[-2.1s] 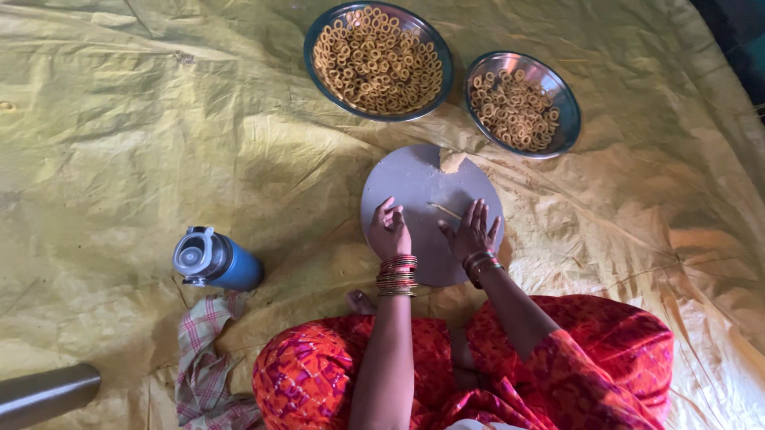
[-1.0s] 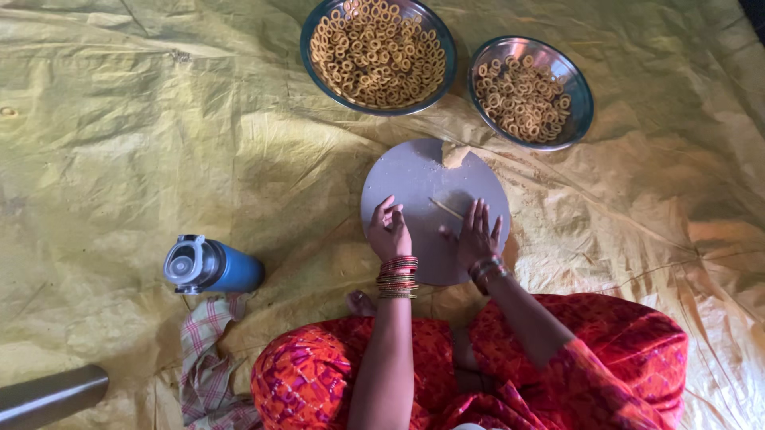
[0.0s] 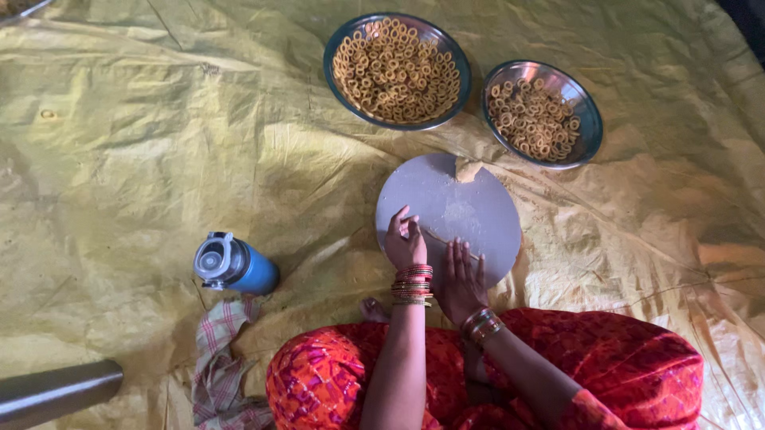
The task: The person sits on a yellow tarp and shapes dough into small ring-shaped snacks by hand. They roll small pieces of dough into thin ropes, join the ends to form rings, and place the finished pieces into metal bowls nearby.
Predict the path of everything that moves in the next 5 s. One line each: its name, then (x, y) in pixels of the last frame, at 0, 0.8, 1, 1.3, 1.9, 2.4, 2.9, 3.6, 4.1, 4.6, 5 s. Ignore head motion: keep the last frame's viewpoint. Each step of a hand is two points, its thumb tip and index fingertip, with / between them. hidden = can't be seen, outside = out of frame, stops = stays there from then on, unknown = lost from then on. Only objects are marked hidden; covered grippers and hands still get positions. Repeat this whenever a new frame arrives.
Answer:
thin dough rope: (451, 244) (451, 224) (452, 243) (450, 235) (453, 230) (457, 228) (455, 238) (455, 243) (448, 246) (451, 250) (453, 238)
right hand: (428, 282)/(452, 242) (428, 230)/(461, 203) (416, 265)/(442, 228) (431, 252)/(457, 218) (436, 244)/(469, 214) (443, 253)/(476, 225) (435, 275)/(469, 245) (425, 274)/(450, 235) (421, 284)/(433, 243) (414, 254)/(423, 223) (413, 234)/(439, 202)

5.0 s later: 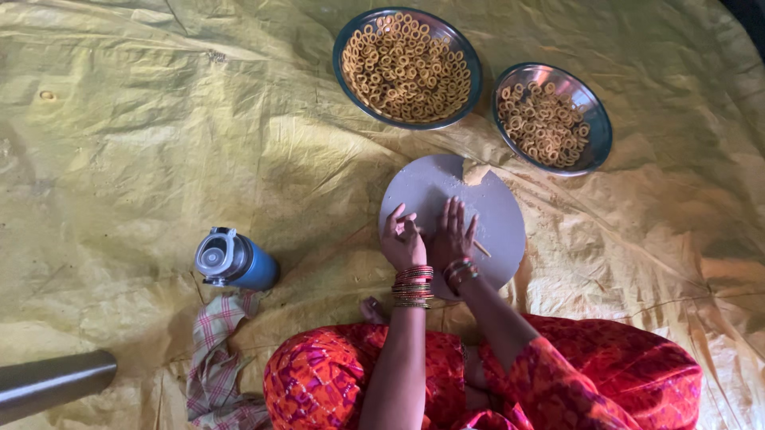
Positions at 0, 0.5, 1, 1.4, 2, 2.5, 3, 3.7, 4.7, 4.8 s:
thin dough rope: (463, 236) (460, 230) (457, 241) (460, 246) (454, 247) (445, 250) (442, 250) (438, 243) stops
left hand: (407, 220)/(403, 204) (411, 217)/(407, 200) (409, 220)/(405, 204) (408, 220)/(404, 204) (409, 224)/(406, 209) (425, 242)/(426, 227) (427, 261)/(430, 243) (432, 248)/(426, 240) (429, 245)/(425, 232) (426, 249)/(427, 233)
right hand: (421, 230)/(450, 200) (438, 251)/(468, 217) (432, 268)/(466, 233) (442, 282)/(479, 253) (445, 289)/(472, 252) (447, 262)/(447, 246) (455, 254)/(451, 246) stops

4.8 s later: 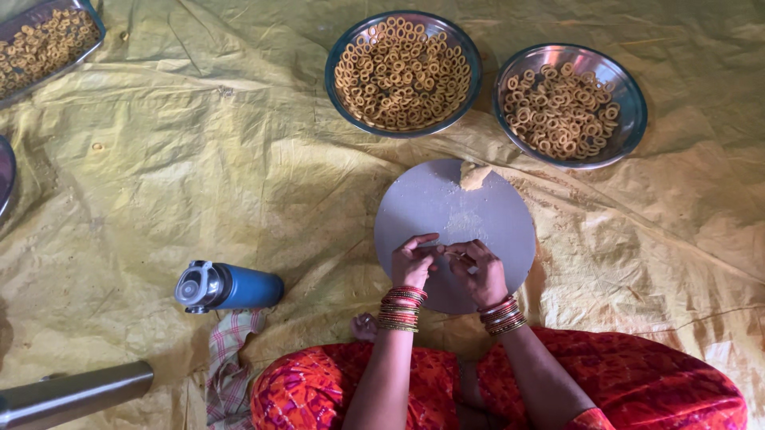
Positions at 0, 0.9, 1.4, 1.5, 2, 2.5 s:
right hand: (455, 261)/(450, 249) (462, 249)/(459, 240) (464, 255)/(460, 238) (462, 256)/(457, 241) (461, 244)/(454, 240) (460, 251)/(454, 247)

